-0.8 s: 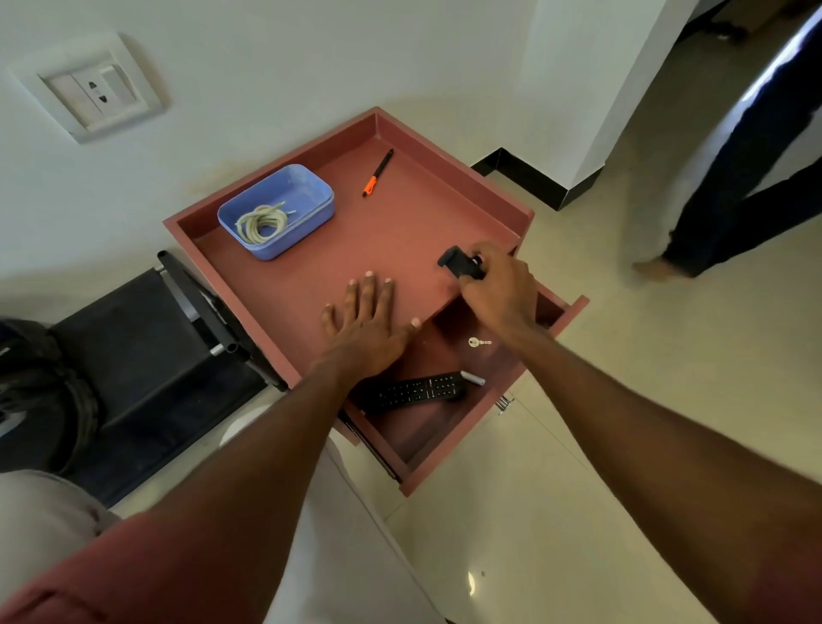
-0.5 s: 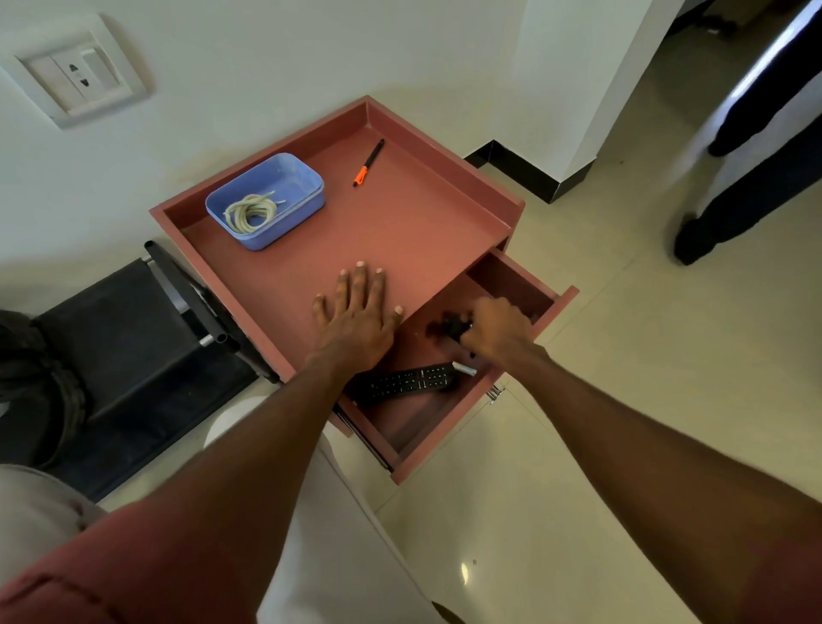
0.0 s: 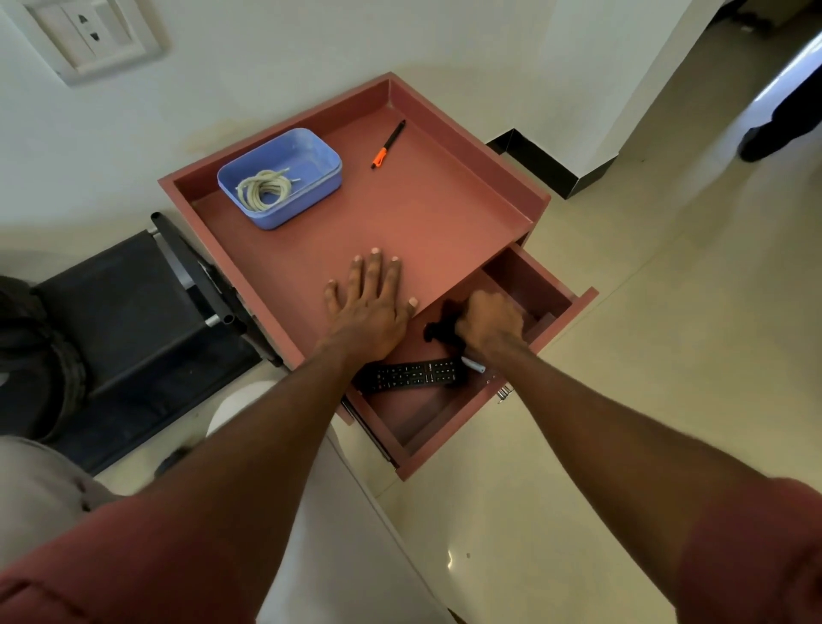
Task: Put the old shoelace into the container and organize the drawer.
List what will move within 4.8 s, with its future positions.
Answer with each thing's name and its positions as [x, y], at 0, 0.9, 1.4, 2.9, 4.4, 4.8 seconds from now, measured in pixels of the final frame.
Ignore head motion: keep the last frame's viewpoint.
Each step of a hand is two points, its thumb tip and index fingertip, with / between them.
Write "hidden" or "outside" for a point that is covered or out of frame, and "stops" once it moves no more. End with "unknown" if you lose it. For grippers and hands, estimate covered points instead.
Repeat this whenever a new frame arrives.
black and orange pen: [388, 144] [384, 143] [471, 233] hidden hidden hidden
reddish-brown drawer: [470, 360] [470, 360] [470, 360] [445, 343] hidden hidden
black and grey sneaker: [32, 363] [32, 363] [32, 363] [32, 363] outside [30, 366]
left hand: [412, 295]/[394, 257] [401, 278]/[374, 242] [400, 280]/[376, 244] [400, 371]/[375, 297] outside outside
right hand: [461, 322]/[473, 320] [377, 160]/[379, 156] [473, 262]/[477, 250] [449, 361]/[425, 294] outside outside

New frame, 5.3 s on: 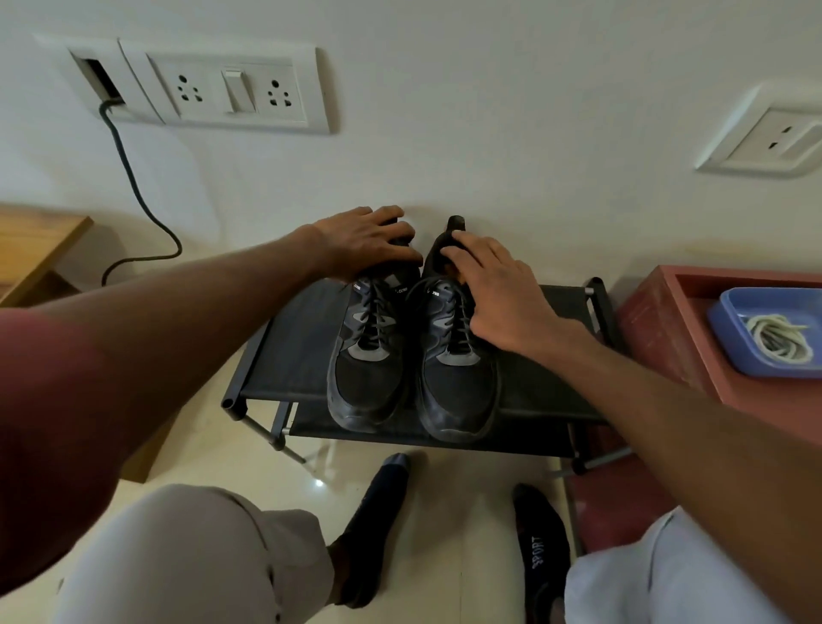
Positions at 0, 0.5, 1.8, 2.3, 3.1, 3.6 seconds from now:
black and grey sneaker: [372, 338] [372, 338] [474, 365] [478, 328] [473, 342] [477, 350]
black and grey sneaker: [455, 341] [451, 336] [449, 286] [403, 324] [401, 338] [399, 344]
left hand: [360, 280]/[424, 244] [403, 253]/[472, 254] [380, 342]/[343, 322] [420, 372]/[407, 394] [375, 355]/[369, 356] [348, 333]/[347, 365]
right hand: [476, 307]/[451, 245] [418, 326]/[467, 285] [496, 359]/[575, 370] [445, 316]/[500, 302] [496, 348]/[504, 308] [568, 387]/[590, 396]

